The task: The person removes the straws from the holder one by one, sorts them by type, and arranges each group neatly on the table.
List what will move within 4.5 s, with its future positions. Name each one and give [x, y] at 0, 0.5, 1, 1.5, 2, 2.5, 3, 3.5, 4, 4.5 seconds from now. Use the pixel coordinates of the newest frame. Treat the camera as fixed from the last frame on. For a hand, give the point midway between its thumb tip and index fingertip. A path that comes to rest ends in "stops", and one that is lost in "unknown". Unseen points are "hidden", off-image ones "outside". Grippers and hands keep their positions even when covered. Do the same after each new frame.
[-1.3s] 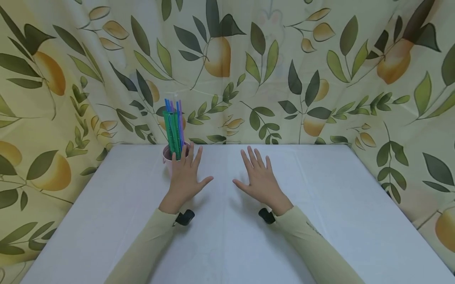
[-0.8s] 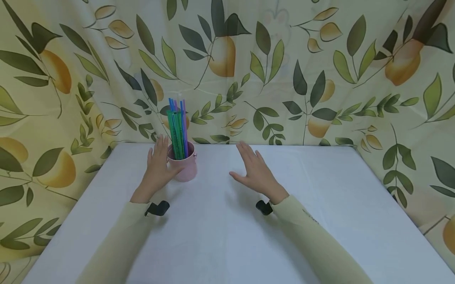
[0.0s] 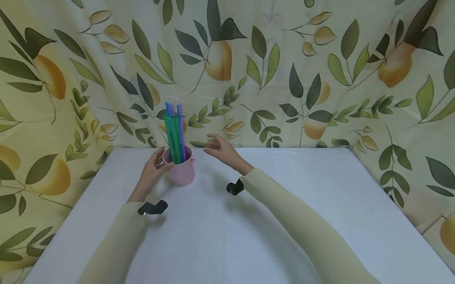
purple straw: [183, 136] [183, 136] [183, 136] [179, 136] [178, 135] [185, 127] [186, 108] [207, 121] [262, 154] [284, 161]
right hand: [213, 142] [201, 136] [194, 138] [188, 139] [187, 136] [192, 124] [193, 102] [214, 117] [265, 148] [285, 160]

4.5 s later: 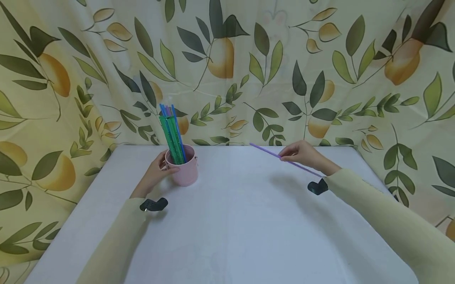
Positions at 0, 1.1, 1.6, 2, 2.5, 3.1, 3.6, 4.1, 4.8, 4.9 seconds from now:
purple straw: [286, 160] [276, 165] [277, 167] stops
right hand: [288, 158] [277, 166] [279, 165] [280, 161] [278, 146] [241, 130] [198, 131] [187, 133] [181, 141] [181, 141]

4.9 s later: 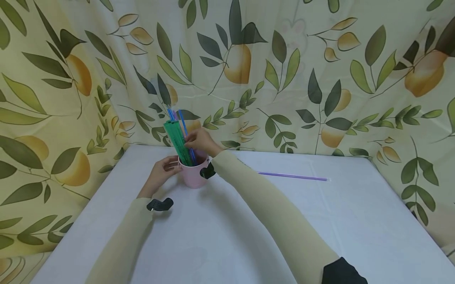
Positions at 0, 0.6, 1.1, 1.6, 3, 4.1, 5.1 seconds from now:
green wrapped straw: [186, 144] [188, 142] [192, 132] [197, 118] [280, 159] [300, 196] [294, 201]
right hand: [193, 144] [194, 140] [199, 128] [204, 108] [274, 150] [290, 194] [288, 200]

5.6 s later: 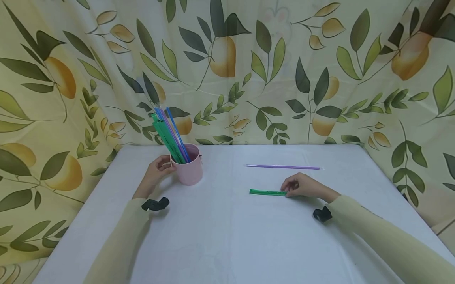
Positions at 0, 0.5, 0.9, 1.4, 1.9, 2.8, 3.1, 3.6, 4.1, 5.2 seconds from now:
right hand: [292, 193] [290, 193] [292, 189] [289, 173] [265, 149] [214, 133] [204, 130] [195, 129] [189, 131] [186, 137]

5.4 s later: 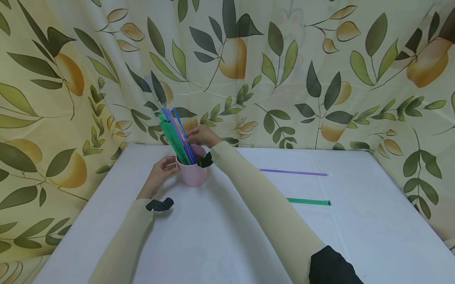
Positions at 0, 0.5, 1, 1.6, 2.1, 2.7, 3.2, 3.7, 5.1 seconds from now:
blue straw: [185, 136] [185, 135] [187, 128] [189, 112] [198, 110] [223, 140] [254, 154] [284, 154] [298, 164]
right hand: [194, 140] [195, 138] [195, 127] [197, 108] [205, 107] [227, 137] [256, 151] [284, 153] [298, 163]

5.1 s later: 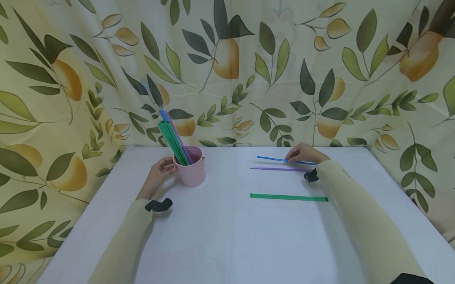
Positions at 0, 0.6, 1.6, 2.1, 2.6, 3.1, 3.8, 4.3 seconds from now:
blue straw: [288, 160] [287, 163] [282, 167] stops
right hand: [295, 161] [293, 163] [291, 158] [291, 143] [272, 133] [246, 128] [210, 131] [196, 134]

